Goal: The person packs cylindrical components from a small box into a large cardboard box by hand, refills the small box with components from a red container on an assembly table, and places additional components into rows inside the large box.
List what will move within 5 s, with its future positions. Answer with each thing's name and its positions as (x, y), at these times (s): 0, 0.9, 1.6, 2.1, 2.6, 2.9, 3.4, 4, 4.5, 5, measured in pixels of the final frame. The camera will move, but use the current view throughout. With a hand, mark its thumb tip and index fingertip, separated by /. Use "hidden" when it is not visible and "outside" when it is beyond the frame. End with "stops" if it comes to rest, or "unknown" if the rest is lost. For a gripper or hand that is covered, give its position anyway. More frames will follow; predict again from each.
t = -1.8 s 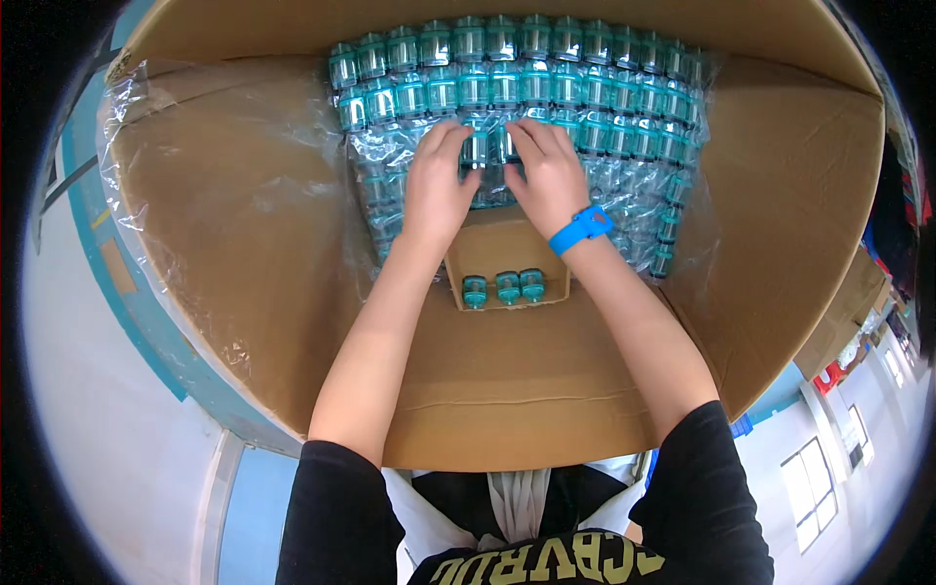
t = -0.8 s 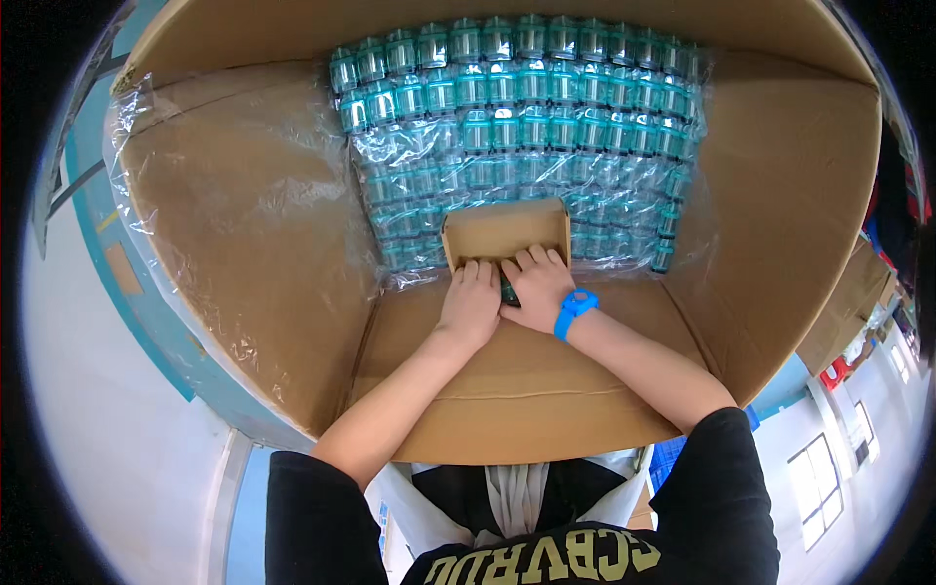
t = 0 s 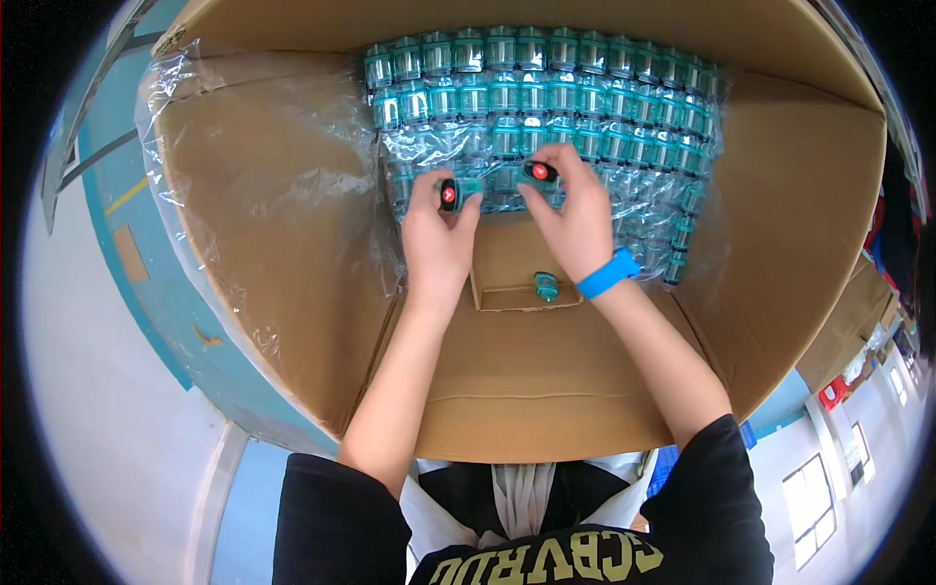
small cardboard tray box: (522, 263) (522, 263) (522, 263) (522, 263) (522, 263) (522, 263) (522, 263) (518, 252) (866, 273) hidden
teal cylindrical component: (459, 193) (450, 153) (455, 146) (453, 145) (453, 145) (453, 145) hidden hidden hidden hidden
teal cylindrical component: (532, 174) (478, 149) (479, 144) (480, 143) (480, 143) (480, 143) hidden hidden hidden hidden
teal cylindrical component: (546, 287) (546, 287) (546, 287) (503, 271) (440, 248) (428, 188) (427, 157) hidden hidden hidden
left hand: (474, 201)/(455, 181) (449, 175)/(446, 138) (457, 172)/(459, 133) (507, 286)/(498, 260) (401, 248)/(433, 231) (385, 251)/(410, 226) (422, 260)/(438, 235) (472, 285)/(450, 249) (685, 314)/(701, 243) (882, 269)/(877, 239)
right hand: (526, 190)/(536, 163) (483, 168)/(475, 140) (489, 163)/(481, 138) (535, 294)/(543, 277) (456, 270)/(441, 238) (436, 212)/(429, 178) (435, 170)/(422, 140) (669, 385)/(676, 367) (715, 419)/(719, 411) (660, 419)/(661, 413)

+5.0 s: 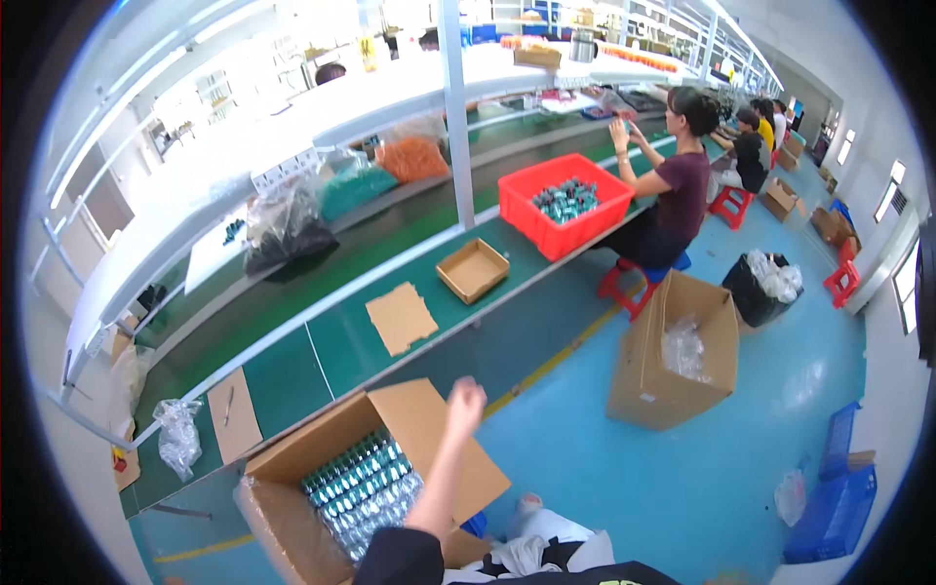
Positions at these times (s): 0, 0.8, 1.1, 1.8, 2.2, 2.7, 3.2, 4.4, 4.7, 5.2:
handful of teal components: hidden hidden hidden hidden (555, 258) (547, 259) (539, 242) (473, 278) stops
left hand: (473, 393)/(467, 386) (456, 466)/(448, 470) (500, 282)/(495, 279) (533, 236)/(510, 235) (542, 235)/(529, 231) (544, 232)/(533, 234) (536, 217)/(525, 220) (497, 245)/(486, 240) (544, 237)/(530, 243) (550, 251)/(528, 262)
right hand: (618, 568)/(621, 564) (626, 357)/(626, 354) (594, 283)/(593, 285) (569, 220)/(583, 212) (566, 231)/(570, 225) (553, 235)/(554, 242) (547, 220)/(545, 216) (538, 217)/(537, 218) (587, 223)/(593, 220) (580, 235)/(587, 246)

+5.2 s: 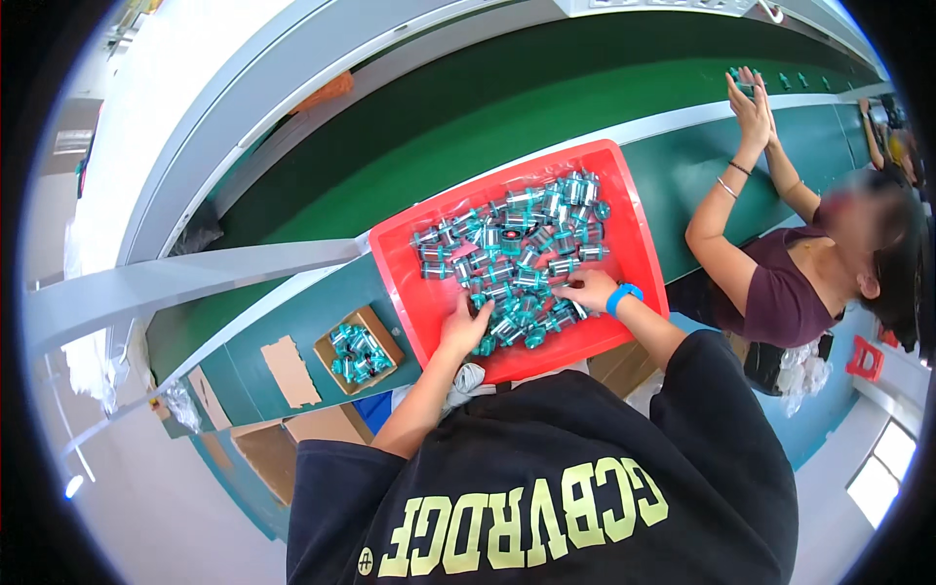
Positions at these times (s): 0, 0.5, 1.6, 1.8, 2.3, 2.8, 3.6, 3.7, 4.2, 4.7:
handful of teal components: (522, 316) (498, 324) (357, 345) (352, 352) (361, 354) stops
teal cylindrical component: hidden hidden (353, 304) (300, 254) (300, 254) (304, 310) hidden hidden hidden hidden
small handful of teal components: hidden hidden hidden hidden hidden hidden hidden (537, 279) (522, 258) (457, 295)
left hand: (492, 305)/(465, 292) (474, 297)/(467, 301) (355, 343)/(336, 322) (344, 357)/(333, 338) (312, 283)/(289, 269) (316, 309)/(300, 296) (383, 384)/(344, 353) (383, 380)/(339, 350) (375, 377)/(335, 355) (349, 383)/(322, 373)
right hand: (554, 294)/(570, 289) (503, 298)/(500, 303) (367, 347)/(367, 312) (353, 358)/(344, 330) (359, 371)/(340, 332) (348, 338)/(351, 308) (484, 333)/(492, 318) (512, 329)/(530, 274) (513, 299)/(506, 262) (458, 315)/(438, 286)

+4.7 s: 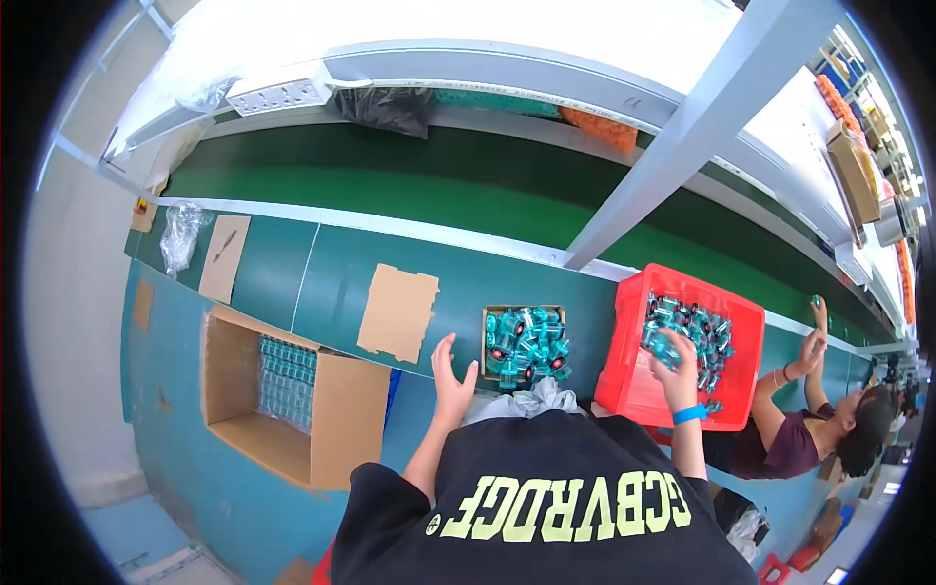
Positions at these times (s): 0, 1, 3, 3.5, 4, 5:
flat torn cardboard sheet: (398, 312) (398, 312) (362, 267) (393, 310) (391, 256) (413, 303)
left hand: (474, 365)/(453, 337) (457, 366)/(457, 359) (274, 341)/(274, 300) (295, 368)/(304, 348) (303, 322)/(321, 275) (403, 331)/(389, 320)

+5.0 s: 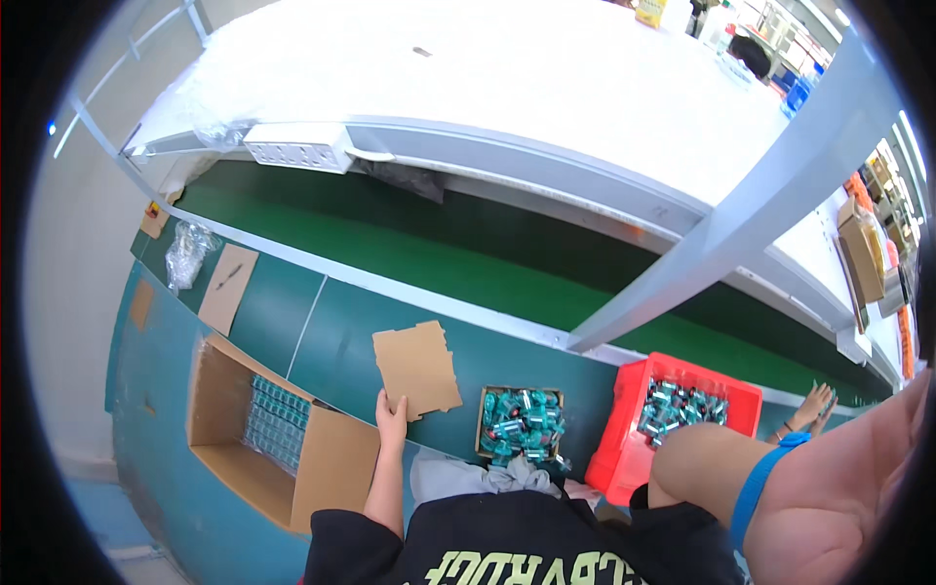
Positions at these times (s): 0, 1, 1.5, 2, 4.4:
right hand: (797, 505)/(835, 442) (586, 449)/(585, 437) (572, 453)/(571, 441) (576, 453)/(576, 441) (552, 437)/(553, 425)

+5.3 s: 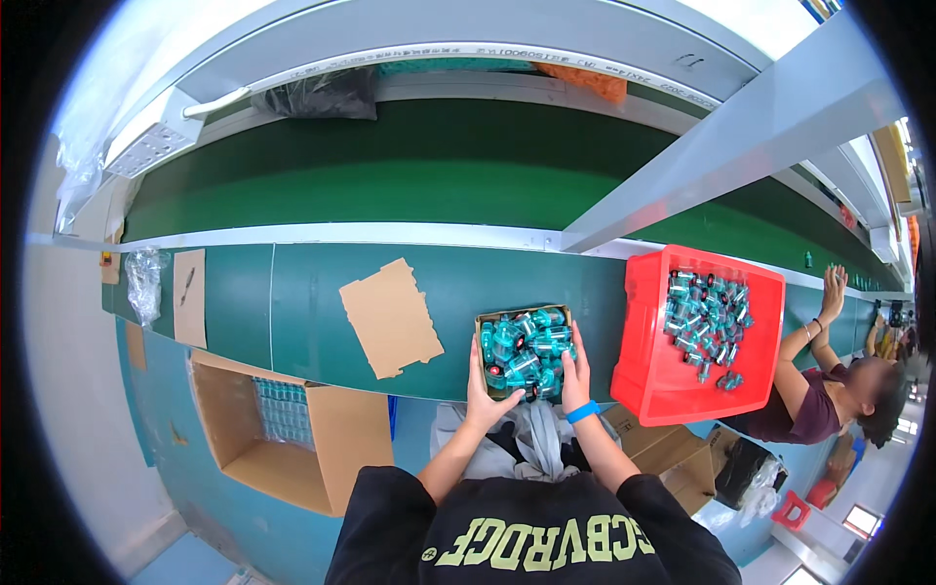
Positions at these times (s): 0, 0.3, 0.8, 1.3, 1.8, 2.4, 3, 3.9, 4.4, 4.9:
small cardboard tray box: (525, 352) (514, 366) (452, 461) (362, 527) (291, 516) (284, 489) (289, 418) (288, 381) stops
teal cylindrical component: hidden hidden hidden hidden hidden hidden hidden hidden (272, 417) (254, 423)
left hand: (523, 391)/(473, 342) (511, 401)/(461, 355) (456, 484)/(399, 450) (373, 544)/(327, 520) (302, 534)/(271, 502) (293, 508)/(265, 479) (293, 434)/(273, 404) (294, 396)/(277, 375) (267, 416)/(278, 410) (241, 432)/(255, 429)
right hand: (563, 350)/(574, 324) (551, 363)/(565, 335) (483, 452)/(495, 424) (378, 519)/(381, 496) (305, 515)/(312, 498) (299, 489)/(307, 472) (305, 420)/(317, 407) (306, 403)/(298, 390) (275, 422)/(271, 413) (258, 433)/(254, 417)

